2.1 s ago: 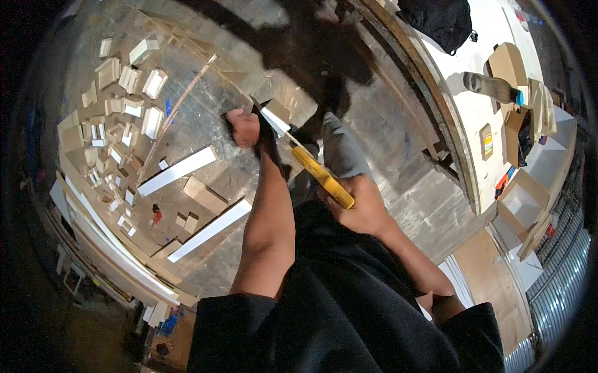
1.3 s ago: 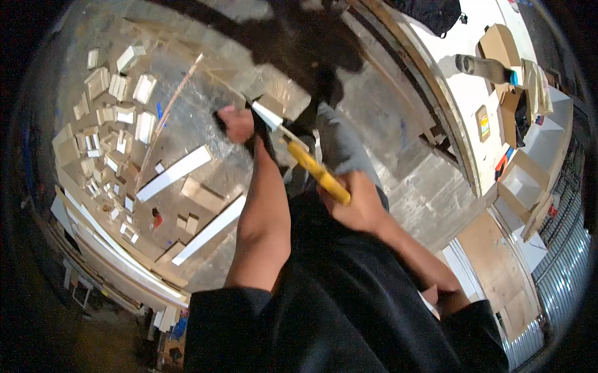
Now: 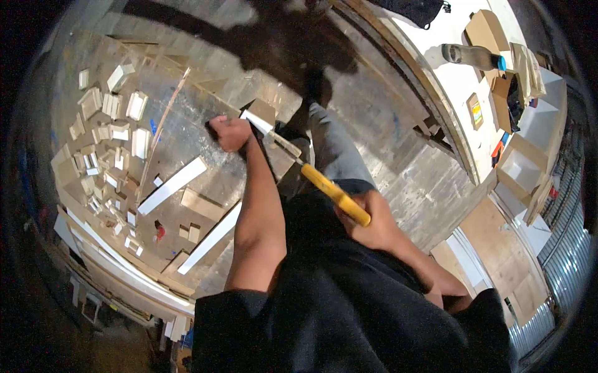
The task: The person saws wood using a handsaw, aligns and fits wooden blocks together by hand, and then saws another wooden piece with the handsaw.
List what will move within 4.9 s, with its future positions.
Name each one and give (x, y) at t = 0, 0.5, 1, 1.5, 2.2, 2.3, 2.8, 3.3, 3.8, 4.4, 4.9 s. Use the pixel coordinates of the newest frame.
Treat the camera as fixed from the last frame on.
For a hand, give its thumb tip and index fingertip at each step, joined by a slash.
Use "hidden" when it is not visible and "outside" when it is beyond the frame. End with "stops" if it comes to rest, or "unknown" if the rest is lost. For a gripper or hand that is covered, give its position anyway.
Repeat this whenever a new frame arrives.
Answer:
yellow-handled handsaw: (316, 177) (298, 168) (305, 170) (310, 177) (294, 171) (316, 178) (299, 165) (300, 165) (307, 174) (289, 160) (306, 180)
right hand: (336, 218)/(349, 216) (323, 200)/(333, 201) (332, 200)/(339, 194) (332, 215)/(340, 213) (326, 212)/(334, 205) (341, 219)/(347, 213) (328, 199)/(335, 197) (327, 199)/(342, 192) (327, 217)/(338, 209) (313, 187)/(320, 182) (330, 221)/(342, 215)

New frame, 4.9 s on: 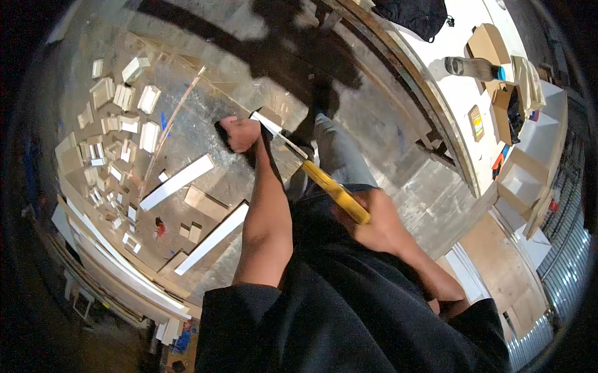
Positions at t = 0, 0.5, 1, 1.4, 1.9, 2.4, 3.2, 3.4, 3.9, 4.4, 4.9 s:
yellow-handled handsaw: (316, 174) (329, 113) (262, 98) (264, 102) (260, 100) (287, 88) (287, 89) (286, 78) (280, 64) (268, 134) (265, 199)
short white-faced wood strip: (265, 124) (262, 114) (271, 123) (272, 129) (272, 128) (274, 129) (270, 132) (262, 134) (233, 152) (243, 141) (243, 141)
narrow white-edged wood piece: hidden hidden (270, 124) (274, 124) (268, 116) (287, 104) (283, 106) (283, 96) (289, 91) (279, 166) (224, 233)
left hand: (233, 123)/(234, 119) (232, 120)/(231, 117) (235, 121)/(235, 119) (232, 121)/(232, 118) (230, 121)/(231, 116) (232, 121)/(231, 118) (236, 113)/(226, 121) (244, 122)/(228, 131) (224, 139)/(206, 145) (278, 171)/(281, 163) (216, 234)/(226, 226)
right hand: (338, 214)/(350, 210) (333, 149)/(344, 153) (263, 122)/(273, 115) (269, 117)/(275, 116) (266, 115)/(275, 118) (288, 103)/(291, 102) (283, 106)/(286, 106) (286, 92)/(282, 94) (289, 89)/(290, 88) (280, 174)/(286, 160) (277, 225)/(278, 215)

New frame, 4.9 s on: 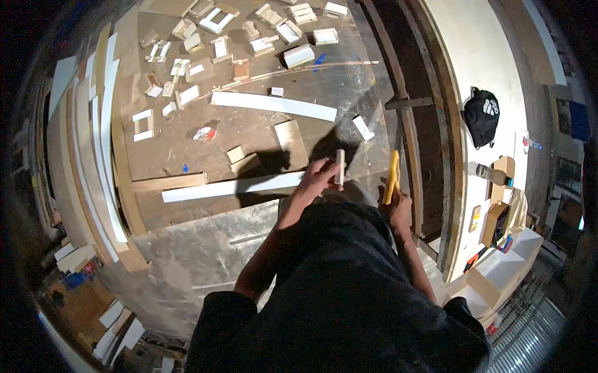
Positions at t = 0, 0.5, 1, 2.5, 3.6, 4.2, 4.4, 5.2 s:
yellow-handled handsaw: (393, 163) (372, 155) (390, 152) (336, 159) (209, 197) stops
narrow white-edged wood piece: (340, 168) (287, 179) (308, 184) (217, 189) (266, 176) (241, 165) stops
rectangular plywood block: (245, 164) (245, 164) (245, 164) (245, 164) (250, 162) (234, 180) (230, 180) (224, 184)
left hand: (337, 163)/(342, 164) (278, 179)/(291, 176) (309, 182)/(309, 176) (211, 190)/(214, 188) (246, 171)/(241, 155) (224, 180)/(223, 168) (216, 181)/(219, 168) (208, 187)/(209, 172)
right hand: (379, 191)/(380, 186) (363, 194)/(366, 186) (367, 194)/(376, 180) (357, 193)/(359, 178) (269, 181)/(272, 177) (247, 177)/(248, 163) stops

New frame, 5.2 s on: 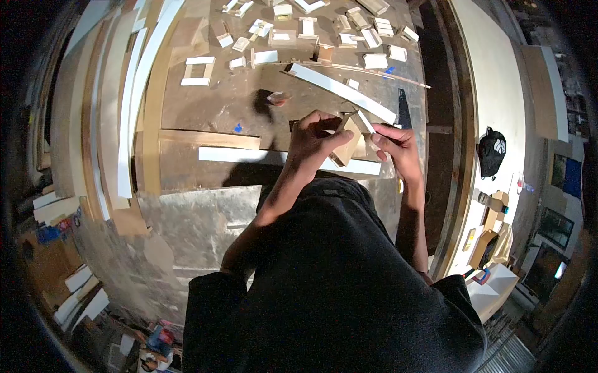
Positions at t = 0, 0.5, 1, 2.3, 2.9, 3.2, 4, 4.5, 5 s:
narrow white-edged wood piece: (365, 128) (362, 129) (362, 138) (346, 160) (343, 138) (320, 127) stops
rectangular plywood block: (345, 141) (342, 147) (338, 161) (321, 180) (311, 179) (290, 181) (279, 183) (313, 150) (323, 148)
large wooden sanding block: (356, 129) (356, 129) (356, 129) (356, 129) (356, 129) (356, 129) (363, 151) (334, 184) (340, 198)
left hand: (350, 134)/(342, 123) (346, 138)/(338, 130) (338, 143)/(336, 139) (328, 155)/(327, 154) (305, 171)/(307, 162) (284, 173)/(298, 162) (252, 165)/(290, 145) (290, 155)/(327, 134) (296, 152)/(336, 125)
right hand: (373, 137)/(370, 126) (371, 140)/(366, 129) (374, 155)/(369, 142) (362, 169)/(359, 161) (345, 152)/(347, 148) (327, 135)/(329, 128) (360, 163)/(369, 132) (329, 214)/(342, 168) (334, 235)/(344, 187)

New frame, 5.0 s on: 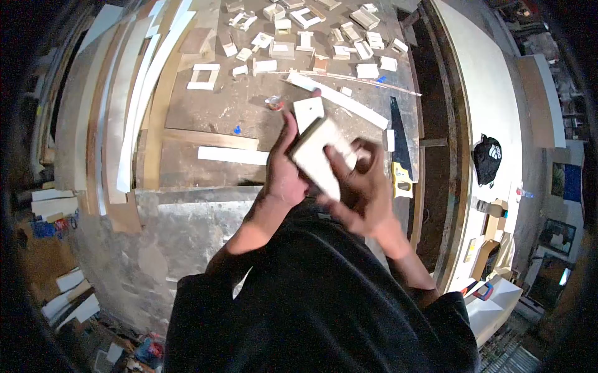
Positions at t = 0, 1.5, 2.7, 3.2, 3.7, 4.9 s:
rectangular plywood block: (308, 116) (508, 172) (503, 184) (487, 159) (450, 120) (223, 104)
large wooden sanding block: (323, 157) (505, 167) (502, 180) (495, 160) (475, 126) (253, 92)
left hand: (282, 110)/(319, 94) (443, 146)/(454, 139) (454, 184)/(450, 173) (444, 163)/(440, 155) (414, 142)/(403, 131) (266, 121)/(276, 111)
right hand: (320, 199)/(328, 149) (450, 184)/(477, 147) (475, 187)/(462, 156) (467, 173)/(456, 147) (445, 162)/(449, 128) (285, 147)/(284, 108)

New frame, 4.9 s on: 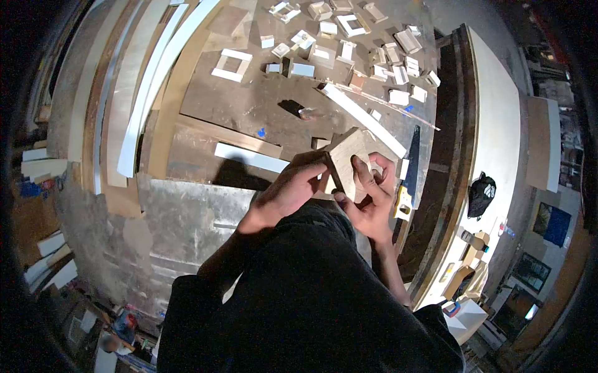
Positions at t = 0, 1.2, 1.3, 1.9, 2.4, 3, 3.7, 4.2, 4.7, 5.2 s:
rectangular plywood block: (323, 177) (384, 211) (385, 206) (423, 182) (325, 147) (324, 155) (324, 155) hidden hidden hidden
large wooden sanding block: (349, 164) (379, 192) (376, 200) (390, 184) (391, 179) (391, 169) (419, 169) (434, 166) (437, 180) (422, 189)
small square wooden block: (322, 144) (322, 144) (322, 144) (322, 144) (322, 144) (326, 146) (377, 161) (391, 161) (407, 178) (403, 199)
left hand: (329, 168)/(341, 160) (360, 183)/(363, 166) (360, 178)/(358, 162) (390, 165)/(376, 150) (308, 153)/(304, 140) (329, 152)/(332, 136) (388, 162)/(380, 155) (415, 173)/(413, 150) (414, 184)/(435, 178) (415, 200)/(422, 198)
right hand: (340, 196)/(351, 161) (371, 214)/(386, 177) (370, 224)/(379, 187) (392, 191)/(383, 168) (390, 187)/(393, 172) (389, 180)/(394, 164) (415, 197)/(420, 164) (431, 190)/(435, 158) (436, 209)/(438, 171) (425, 219)/(423, 185)

